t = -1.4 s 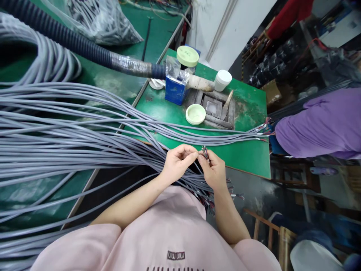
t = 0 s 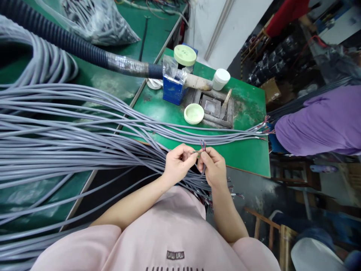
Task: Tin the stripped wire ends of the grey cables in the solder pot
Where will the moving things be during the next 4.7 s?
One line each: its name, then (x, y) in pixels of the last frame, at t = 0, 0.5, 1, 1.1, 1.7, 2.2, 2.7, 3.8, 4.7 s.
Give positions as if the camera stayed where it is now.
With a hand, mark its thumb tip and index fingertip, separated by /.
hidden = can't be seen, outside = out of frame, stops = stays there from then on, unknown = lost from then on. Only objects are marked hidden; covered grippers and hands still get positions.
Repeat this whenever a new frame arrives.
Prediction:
grey cable with stripped wire ends: (204, 164) (205, 160) (202, 167) (202, 167) (199, 170) (201, 163) (195, 159) (237, 148) (228, 141)
left hand: (200, 153)/(194, 156) (201, 154)/(195, 156) (202, 156)/(196, 159) (201, 156)/(196, 159) (194, 158)/(191, 159) (198, 156)/(193, 159) (191, 157)/(188, 159) (183, 138)/(185, 139) (183, 140)/(184, 143)
right hand: (201, 152)/(197, 156) (202, 153)/(201, 154) (200, 153)/(199, 157) (200, 153)/(200, 157) (195, 156)/(195, 160) (197, 156)/(197, 160) (192, 158)/(191, 160) (233, 112)/(233, 117) (216, 107)/(216, 108)

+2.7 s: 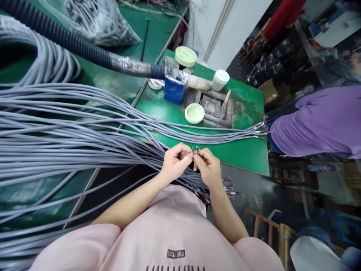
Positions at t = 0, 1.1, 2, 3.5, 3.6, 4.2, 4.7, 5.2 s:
grey cable with stripped wire ends: (196, 157) (237, 146) (227, 138) (226, 138) (224, 142) (208, 159) (210, 164) (212, 169)
left hand: (193, 155)/(190, 157) (185, 137)/(186, 138) (185, 138)/(186, 142) (185, 139)/(186, 142) (185, 139)/(187, 142) (206, 155)/(203, 152) (209, 155)/(203, 156) (212, 156)/(204, 158)
right hand: (194, 156)/(192, 158) (233, 112)/(233, 116) (216, 107)/(216, 108) (219, 107)/(221, 113) (219, 116)/(219, 120) (202, 154)/(203, 139) (209, 161)/(206, 166) (212, 161)/(208, 167)

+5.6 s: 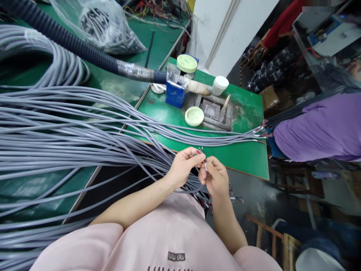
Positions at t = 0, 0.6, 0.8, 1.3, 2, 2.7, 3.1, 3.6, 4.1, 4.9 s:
grey cable with stripped wire ends: hidden (237, 171) (240, 204) (200, 196) stops
grey cable with stripped wire ends: hidden hidden hidden hidden (278, 166) (205, 183) (201, 180) (200, 187) (211, 175) (222, 165)
left hand: (207, 155)/(201, 158) (209, 164)/(206, 158) (200, 155)/(200, 153) (198, 152)/(196, 149) (199, 161)/(199, 161) (212, 188)/(215, 192) (199, 162)/(199, 163) (201, 170)/(201, 170) (205, 168)/(205, 166) (214, 162)/(209, 162)
right hand: (207, 162)/(205, 168) (239, 172)/(236, 177) (247, 192)/(245, 197) (210, 180)/(207, 182) (285, 164)/(274, 161) (204, 191)/(200, 204) (199, 186)/(198, 198) (199, 192)/(197, 204) (205, 176)/(209, 161) (216, 161)/(214, 159)

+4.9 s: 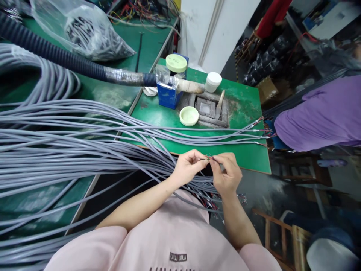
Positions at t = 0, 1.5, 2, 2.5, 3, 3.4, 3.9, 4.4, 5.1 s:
grey cable with stripped wire ends: (219, 164) (218, 161) (231, 136) (228, 135) (228, 135) (228, 135) (228, 136) (220, 148) (200, 152)
left hand: (210, 161)/(205, 161) (183, 142)/(185, 143) (183, 141)/(185, 142) (183, 141)/(185, 142) (183, 141)/(185, 142) (183, 141)/(185, 143) (183, 141)/(185, 142) (186, 139)/(187, 138) (188, 142)/(189, 144)
right hand: (212, 160)/(210, 159) (190, 113)/(192, 115) (213, 103)/(214, 105) (211, 103)/(213, 104) (210, 103)/(212, 104) (210, 103)/(212, 105) (210, 104)/(212, 105) (207, 118)/(208, 123) (192, 152)/(190, 151)

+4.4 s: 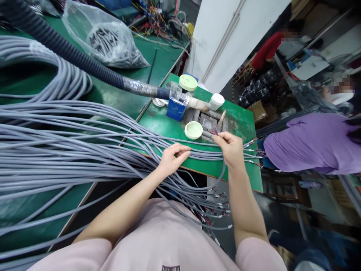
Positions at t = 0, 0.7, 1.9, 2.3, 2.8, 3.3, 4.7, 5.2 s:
grey cable with stripped wire ends: (224, 166) (207, 168) (211, 186) (205, 186) (205, 180) (202, 187) (208, 170) (228, 135)
left hand: (191, 153)/(192, 152) (198, 159)/(196, 159) (213, 186)/(213, 192) (210, 180)/(211, 185) (210, 180)/(209, 183) (206, 180)/(206, 187) (198, 162)/(205, 161) (175, 148)/(178, 149)
right hand: (214, 137)/(214, 140) (200, 168)/(197, 167) (208, 172)/(206, 175) (228, 158)/(226, 164) (207, 163)/(205, 168) (206, 169)/(204, 165) (207, 173)/(203, 166) (219, 130)/(213, 128)

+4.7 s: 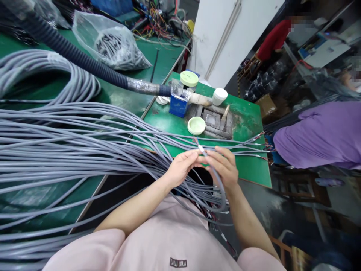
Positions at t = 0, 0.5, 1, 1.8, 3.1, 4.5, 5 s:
grey cable with stripped wire ends: (210, 162) (229, 127) (219, 126) (238, 112) (238, 130) (202, 187) (199, 192)
left hand: (199, 154)/(206, 153) (177, 143)/(180, 143) (179, 146)/(181, 146) (179, 145)/(181, 146) (181, 145)/(182, 147) (205, 173)/(206, 178) (202, 172)/(203, 173)
right hand: (209, 165)/(204, 158) (220, 123)/(214, 121) (205, 120)/(202, 119) (227, 108)/(223, 108) (228, 129)/(223, 122) (204, 183)/(198, 192) (194, 179)/(188, 189)

